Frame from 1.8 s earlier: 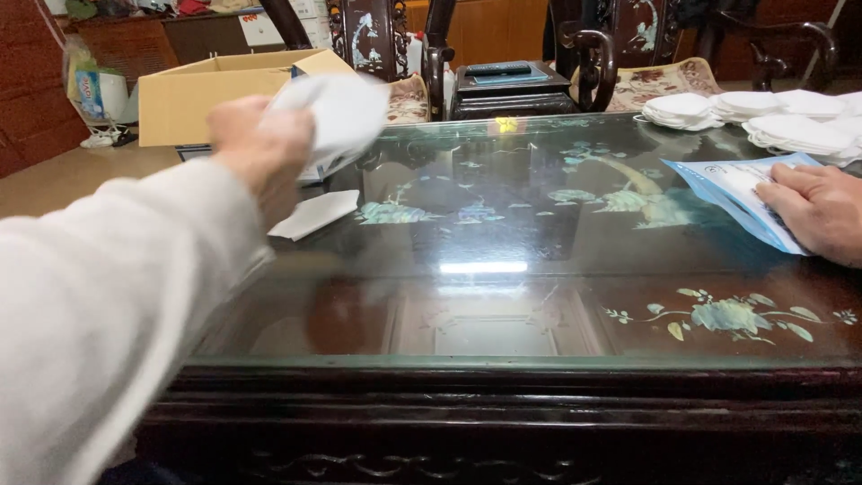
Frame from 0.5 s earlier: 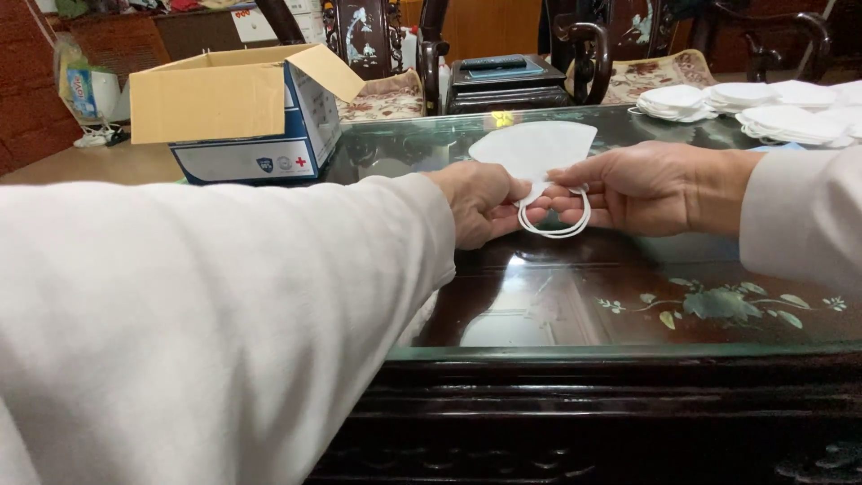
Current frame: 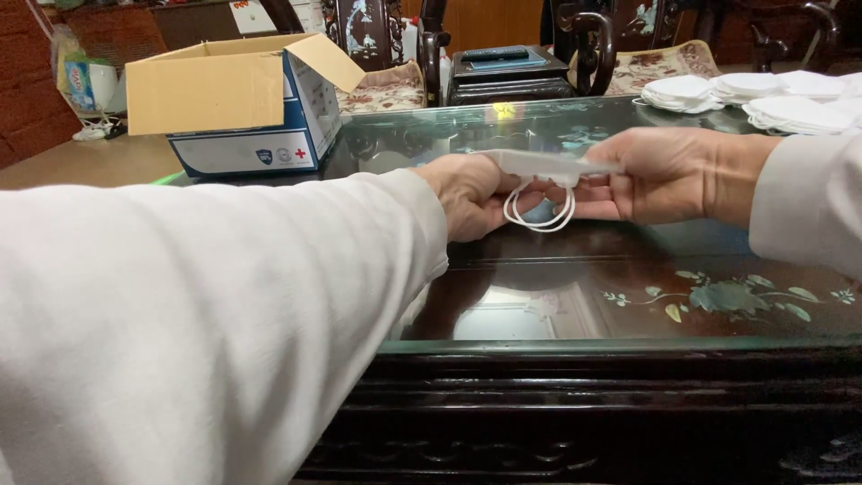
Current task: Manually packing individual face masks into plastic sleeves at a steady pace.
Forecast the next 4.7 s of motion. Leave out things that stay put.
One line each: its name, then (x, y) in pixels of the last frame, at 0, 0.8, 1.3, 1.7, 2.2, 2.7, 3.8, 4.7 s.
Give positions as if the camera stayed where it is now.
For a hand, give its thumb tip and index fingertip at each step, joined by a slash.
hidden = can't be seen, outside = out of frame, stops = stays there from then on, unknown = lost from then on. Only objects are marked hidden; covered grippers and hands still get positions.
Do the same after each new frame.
white folded face mask: (550, 164) (543, 186) (542, 188) (564, 183) hidden hidden hidden hidden
blue and white plastic mask sleeve: (801, 142) (801, 142) (741, 173) (600, 171) (579, 190) (595, 205) (593, 206) (710, 177)
left hand: (525, 181)/(534, 178) (523, 179)/(524, 174) (518, 181)/(525, 176) (545, 174)/(557, 180) (521, 111)/(571, 144) (553, 232)/(557, 198) (531, 248)/(534, 236) (416, 176)/(453, 189)
right hand: (573, 163)/(550, 179) (641, 127)/(645, 126) (726, 185)/(744, 187) (620, 153)/(618, 178) (581, 150)/(584, 196) (589, 162)/(579, 144) (577, 171)/(577, 204) (724, 172)/(736, 198)

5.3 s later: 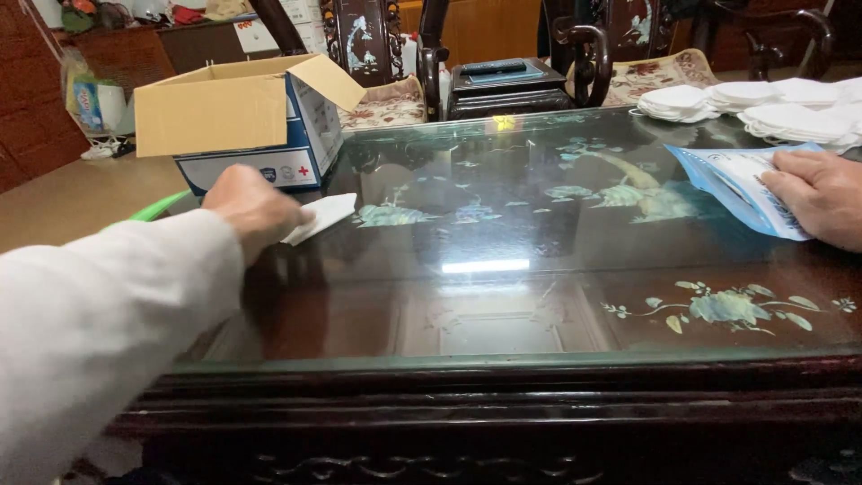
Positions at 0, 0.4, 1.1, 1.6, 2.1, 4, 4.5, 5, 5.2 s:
white folded face mask: (319, 216) (310, 210) (527, 151) (530, 159) (529, 145) (532, 199) hidden hidden hidden
blue and white plastic mask sleeve: (749, 187) (749, 188) (747, 160) (747, 160) (747, 160) (554, 191) (553, 201) (571, 205) (571, 209)
left hand: (316, 219)/(283, 223) (307, 236)/(269, 228) (499, 176)/(492, 179) (516, 171)/(521, 186) (518, 202)/(530, 199) (489, 159)/(504, 154) (539, 115)/(587, 158) (469, 218)/(517, 232) (484, 233)/(507, 241)
right hand: (763, 171)/(771, 172) (764, 170)/(775, 190) (766, 116)/(817, 94) (545, 179)/(543, 182) (553, 186)/(537, 194) (582, 167)/(585, 197) (568, 164)/(588, 145) (583, 166)/(585, 146) (585, 169)/(582, 151)

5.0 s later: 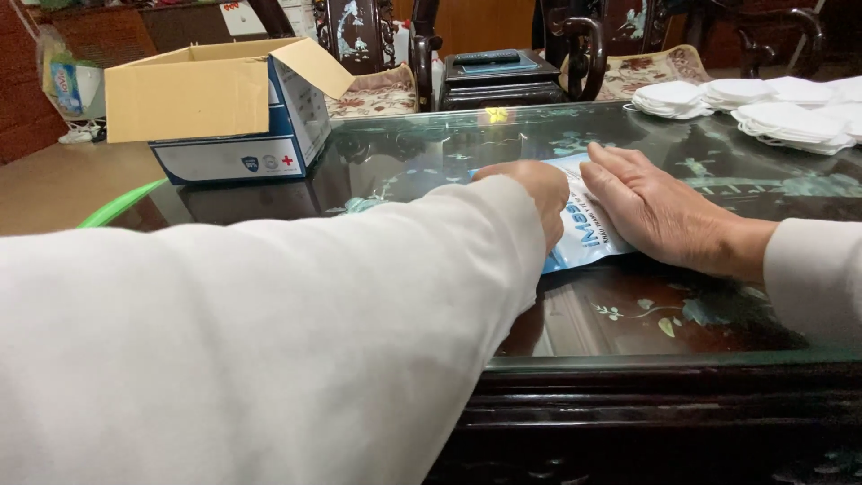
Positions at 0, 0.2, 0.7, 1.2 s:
blue and white plastic mask sleeve: (579, 212) (579, 216) (579, 216) (562, 210)
left hand: (464, 217)/(512, 231) (479, 232)/(502, 240) (487, 227)/(503, 236) (531, 191)/(499, 185)
right hand: (585, 165)/(585, 143) (587, 168)/(583, 148) (584, 174)/(581, 155) (562, 186)/(584, 212)

